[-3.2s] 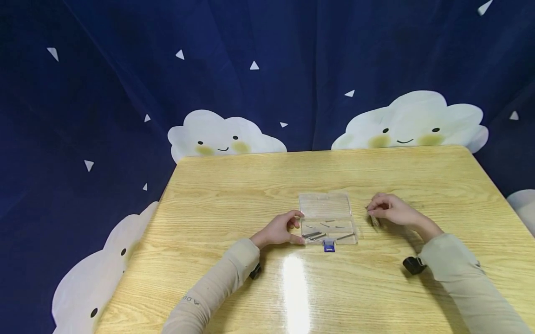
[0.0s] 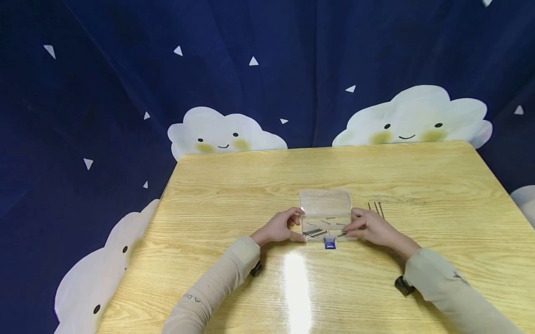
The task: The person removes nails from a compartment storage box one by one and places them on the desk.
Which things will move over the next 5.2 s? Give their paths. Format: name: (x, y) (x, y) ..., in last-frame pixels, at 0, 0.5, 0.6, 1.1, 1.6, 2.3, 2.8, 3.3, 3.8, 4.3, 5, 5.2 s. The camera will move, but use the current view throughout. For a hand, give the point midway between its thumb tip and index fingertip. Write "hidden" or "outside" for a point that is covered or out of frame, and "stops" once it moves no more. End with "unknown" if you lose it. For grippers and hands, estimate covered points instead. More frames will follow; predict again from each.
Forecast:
long dark nail: (343, 235) (343, 234) (343, 234) (343, 235) (342, 235) (341, 232) (341, 225) (350, 221) (365, 217) (378, 210) (389, 206) (389, 206)
right hand: (346, 233) (344, 234) (344, 235) (344, 235) (344, 234) (344, 232) (346, 226) (355, 221) (369, 218) (380, 212) (393, 207) (394, 208)

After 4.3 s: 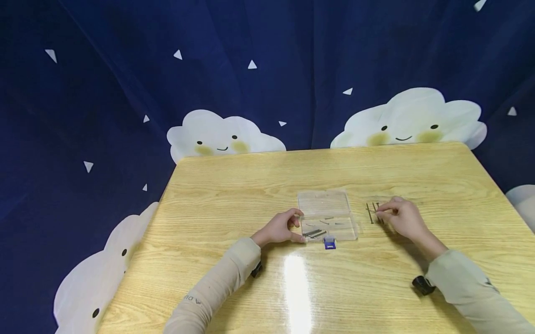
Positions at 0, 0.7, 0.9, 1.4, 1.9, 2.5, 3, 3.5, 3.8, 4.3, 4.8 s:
long dark nail: (375, 211) (387, 206) stops
right hand: (378, 213) (390, 207) (391, 208) (390, 209) (386, 209) (357, 216) (340, 223) (327, 225) (321, 228) (314, 232) (310, 237)

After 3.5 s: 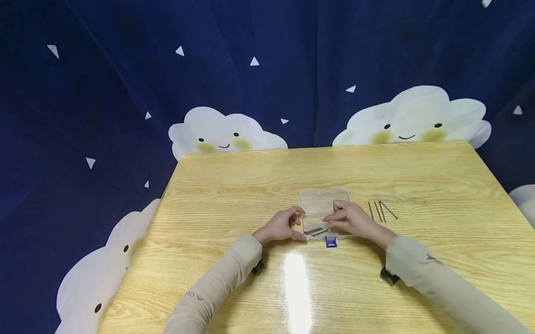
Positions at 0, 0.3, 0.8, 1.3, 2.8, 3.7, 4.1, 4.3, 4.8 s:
right hand: (328, 224) (322, 226) (315, 231) (311, 235) (312, 235) (310, 235) (312, 236) (312, 235) (314, 229)

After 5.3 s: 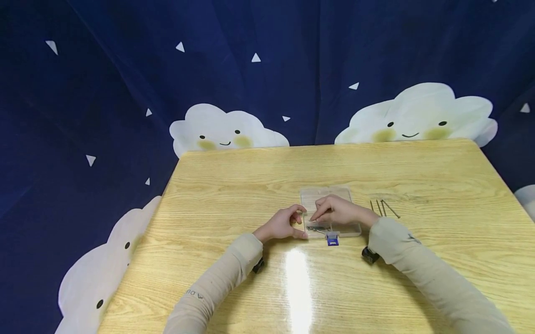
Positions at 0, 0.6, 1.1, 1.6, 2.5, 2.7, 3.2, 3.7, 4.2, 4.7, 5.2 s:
long dark nail: (318, 228) (328, 223) (338, 222) (349, 224) (372, 234) (376, 235) stops
right hand: (316, 221) (324, 215) (332, 214) (345, 215) (370, 224) (373, 227) (378, 227) (376, 228) (376, 224) (358, 220) (341, 218)

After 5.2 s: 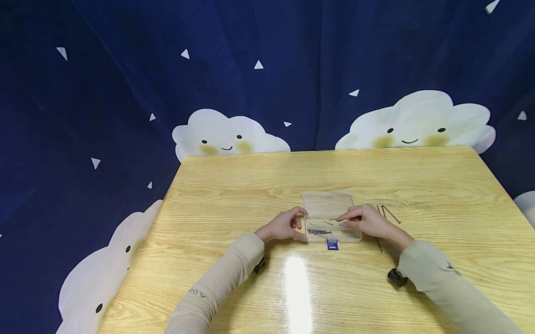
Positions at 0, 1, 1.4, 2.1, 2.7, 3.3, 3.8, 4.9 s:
right hand: (342, 222) (316, 229) (314, 233) (314, 234) (313, 236) (313, 236) (313, 234) (329, 224)

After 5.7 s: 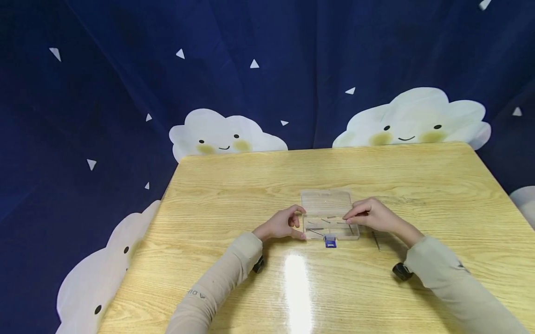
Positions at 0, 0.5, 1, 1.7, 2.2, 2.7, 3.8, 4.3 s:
long dark nail: (350, 228) (363, 229) (374, 232) (382, 240) (381, 242) (381, 242) hidden hidden
right hand: (348, 221) (361, 221) (373, 220) (378, 230) (374, 222) (357, 217) (317, 224) (311, 231)

